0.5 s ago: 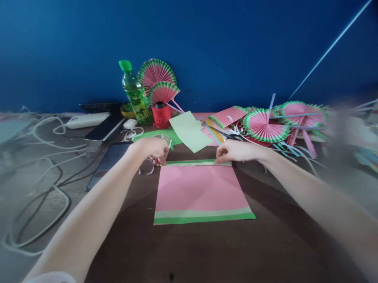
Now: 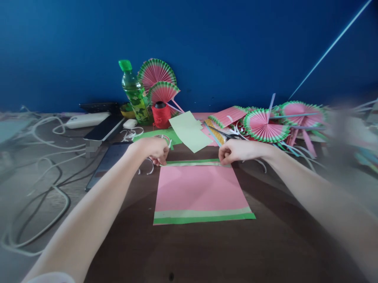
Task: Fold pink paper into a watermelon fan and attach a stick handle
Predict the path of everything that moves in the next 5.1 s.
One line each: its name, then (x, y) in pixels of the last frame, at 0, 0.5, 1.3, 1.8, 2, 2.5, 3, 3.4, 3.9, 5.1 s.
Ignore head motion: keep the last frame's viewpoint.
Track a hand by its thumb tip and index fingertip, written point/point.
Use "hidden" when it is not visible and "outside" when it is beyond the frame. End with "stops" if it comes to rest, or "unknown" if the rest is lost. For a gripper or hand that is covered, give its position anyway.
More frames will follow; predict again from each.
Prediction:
pink paper sheet with green borders: (199, 189) (199, 189) (199, 189) (199, 189) (199, 189) (199, 189) (199, 189) (199, 189) (199, 189) (200, 198)
narrow pale green paper strip: (194, 164) (194, 164) (195, 163) (196, 164) (196, 164) (197, 163) (197, 163) (197, 163) (197, 163) (174, 201)
left hand: (165, 167)/(161, 164) (165, 167)/(161, 164) (165, 167)/(161, 163) (161, 166)/(158, 165) (154, 163)/(152, 163) (189, 177)/(193, 163) (188, 179)/(192, 163) (182, 182)/(186, 164) (162, 186)/(166, 168) (175, 162)/(177, 163)
right hand: (222, 165)/(224, 164) (222, 162)/(225, 162) (230, 162)/(241, 154) (225, 163)/(241, 158) (226, 164)/(240, 159) (207, 159)/(201, 160) (215, 179)/(202, 163) (226, 181)/(215, 164) (225, 180)/(214, 163) (223, 166)/(220, 160)

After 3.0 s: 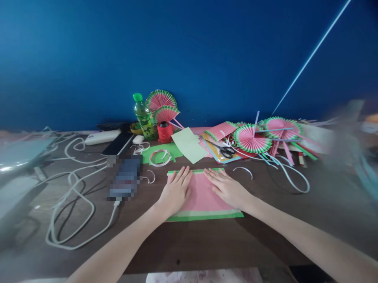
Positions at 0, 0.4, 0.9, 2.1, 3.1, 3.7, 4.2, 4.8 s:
pink paper sheet with green borders: (200, 193) (200, 193) (200, 193) (200, 202) (208, 207) (194, 157) (195, 169) (195, 170)
narrow pale green paper strip: (197, 173) (197, 173) (197, 173) (179, 204) (187, 211) hidden hidden hidden
left hand: (190, 186)/(192, 173) (185, 189)/(188, 173) (169, 193)/(171, 178) (179, 173)/(181, 174) (182, 168)/(184, 169) (177, 182)/(178, 183) (182, 190)/(179, 195) (183, 191)/(178, 194)
right hand: (211, 185)/(201, 173) (220, 187)/(211, 173) (220, 186)/(211, 172) (218, 175)/(216, 170) (215, 164)/(214, 166) (221, 178)/(217, 180) (215, 187)/(219, 190) (214, 187)/(219, 187)

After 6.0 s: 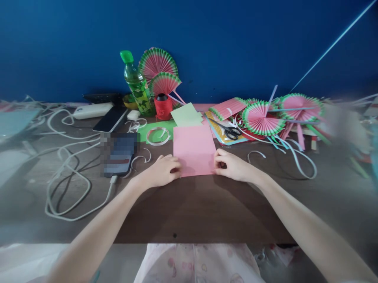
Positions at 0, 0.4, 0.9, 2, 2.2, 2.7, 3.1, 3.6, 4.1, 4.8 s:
left hand: (181, 173)/(179, 176) (181, 172)/(179, 175) (179, 172)/(174, 169) (176, 175)/(173, 176) (176, 174)/(173, 176) (180, 180)/(174, 178) (179, 177)/(176, 179) (179, 176)/(176, 176) (176, 177)/(179, 164) (175, 176)/(195, 175)
right hand: (213, 171)/(219, 171) (213, 171)/(219, 171) (212, 170)/(215, 165) (214, 171)/(214, 165) (214, 170)/(215, 165) (214, 171)/(215, 165) (214, 171)/(215, 165) (214, 170)/(215, 165) (216, 170)/(208, 165) (221, 172)/(197, 178)

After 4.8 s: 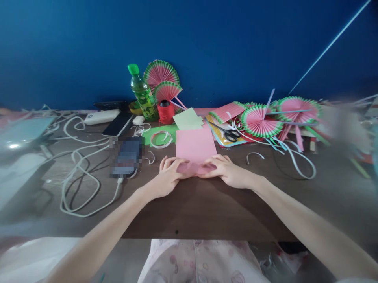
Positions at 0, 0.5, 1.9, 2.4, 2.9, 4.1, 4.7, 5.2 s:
left hand: (177, 176)/(196, 175) (178, 181)/(196, 176) (184, 188)/(191, 177) (184, 177)/(186, 171) (182, 170)/(184, 173) (195, 186)/(202, 173) (197, 191)/(200, 174) (202, 194)/(204, 175)
right hand: (221, 172)/(198, 178) (220, 173)/(199, 177) (223, 185)/(208, 176) (222, 186)/(208, 176) (219, 184)/(207, 175) (224, 177)/(216, 175) (222, 184)/(217, 173) (220, 188)/(211, 175)

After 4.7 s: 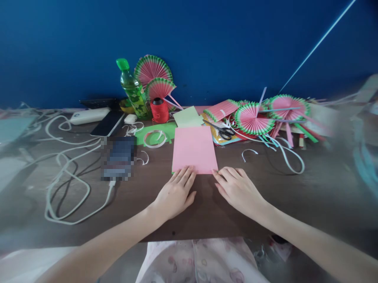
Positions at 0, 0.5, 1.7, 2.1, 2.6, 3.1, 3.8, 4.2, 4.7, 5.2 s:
pink paper sheet with green borders: (194, 149) (194, 149) (194, 150) (195, 149) (194, 149) (193, 144) (200, 156) (207, 182) (210, 183) (200, 178)
narrow pale green paper strip: hidden hidden hidden hidden hidden hidden (172, 159) (186, 185) (190, 187) (179, 179)
pale green paper sheet: (188, 119) (188, 119) (188, 119) (188, 119) (188, 119) (188, 119) (188, 119) (175, 158) (186, 110) (188, 120)
left hand: (193, 191)/(196, 173) (198, 194)/(200, 174) (199, 195)/(197, 175) (181, 175)/(185, 172) (176, 172)/(176, 174) (178, 162)/(178, 162) (164, 109)/(170, 111) (173, 154)/(181, 147) (170, 116)/(169, 113) (178, 127)/(182, 126)
right hand: (217, 183)/(213, 172) (216, 187)/(206, 174) (224, 185)/(213, 175) (224, 181)/(213, 177) (214, 172)/(215, 174) (215, 157)/(213, 158) (218, 105)/(216, 105) (216, 144)/(215, 144) (218, 141)/(216, 141) (211, 144)/(209, 145)

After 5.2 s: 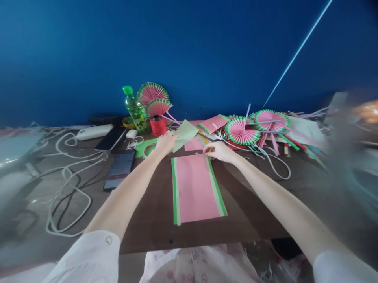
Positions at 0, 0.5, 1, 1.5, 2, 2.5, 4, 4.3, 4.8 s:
pink paper sheet with green borders: (197, 187) (195, 190) (194, 190) (194, 191) (195, 192) (196, 194) (196, 194) (196, 194) (193, 201)
narrow pale green paper strip: (177, 189) (175, 192) (175, 193) (175, 194) (175, 194) (177, 197) (177, 197) (176, 196) (173, 204)
left hand: (176, 140)/(179, 139) (175, 161)/(175, 162) (173, 161)/(176, 163) (172, 162)/(175, 163) (177, 165)/(174, 168) (175, 172)/(177, 167) (182, 173)/(182, 164) (180, 168)/(181, 166) (176, 167)/(179, 166)
right hand: (205, 155)/(204, 156) (204, 157)/(202, 158) (204, 158)/(200, 160) (207, 160)/(203, 162) (206, 162)/(205, 166) (207, 167)/(203, 165) (207, 168)/(202, 163) (206, 163)/(203, 166) (201, 167)/(199, 165)

